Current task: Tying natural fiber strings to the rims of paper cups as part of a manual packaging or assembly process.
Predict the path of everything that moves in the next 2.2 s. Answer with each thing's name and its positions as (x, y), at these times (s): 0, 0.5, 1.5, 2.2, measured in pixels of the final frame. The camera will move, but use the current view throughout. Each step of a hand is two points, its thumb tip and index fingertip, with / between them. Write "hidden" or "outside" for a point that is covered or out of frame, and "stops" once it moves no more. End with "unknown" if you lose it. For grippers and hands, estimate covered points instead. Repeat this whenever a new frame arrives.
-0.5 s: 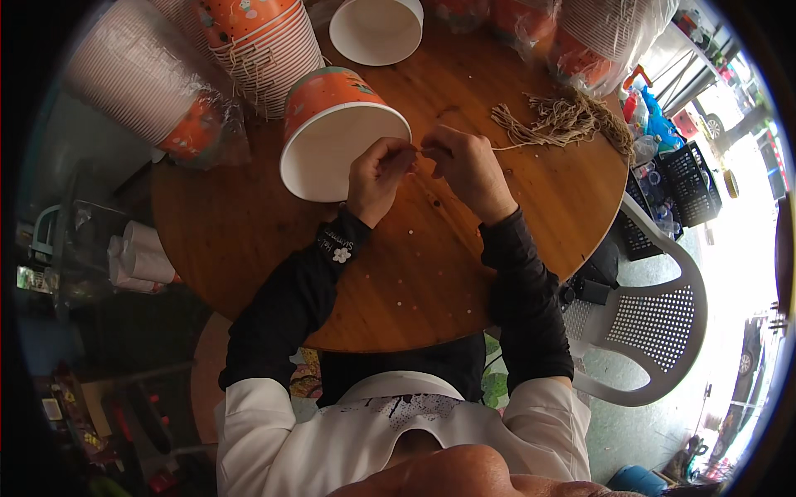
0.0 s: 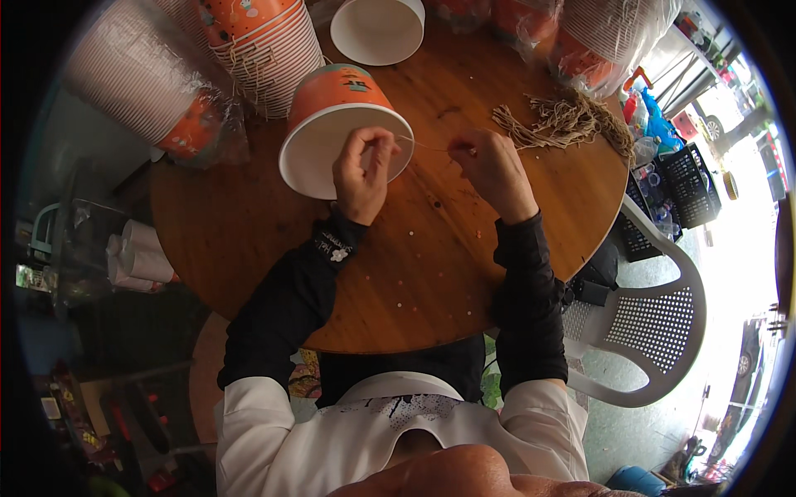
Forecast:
orange patterned paper cup: (345, 130) (364, 119) (366, 130) (387, 124)
thin natural fiber string: (429, 147) (435, 135) (437, 126) (440, 152)
left hand: (392, 136)/(391, 134) (431, 135)/(427, 129) (428, 129)/(433, 133) (428, 139)/(432, 145)
right hand: (453, 150)/(455, 147) (449, 149)/(450, 145) (446, 133)/(446, 125) (448, 151)/(447, 145)

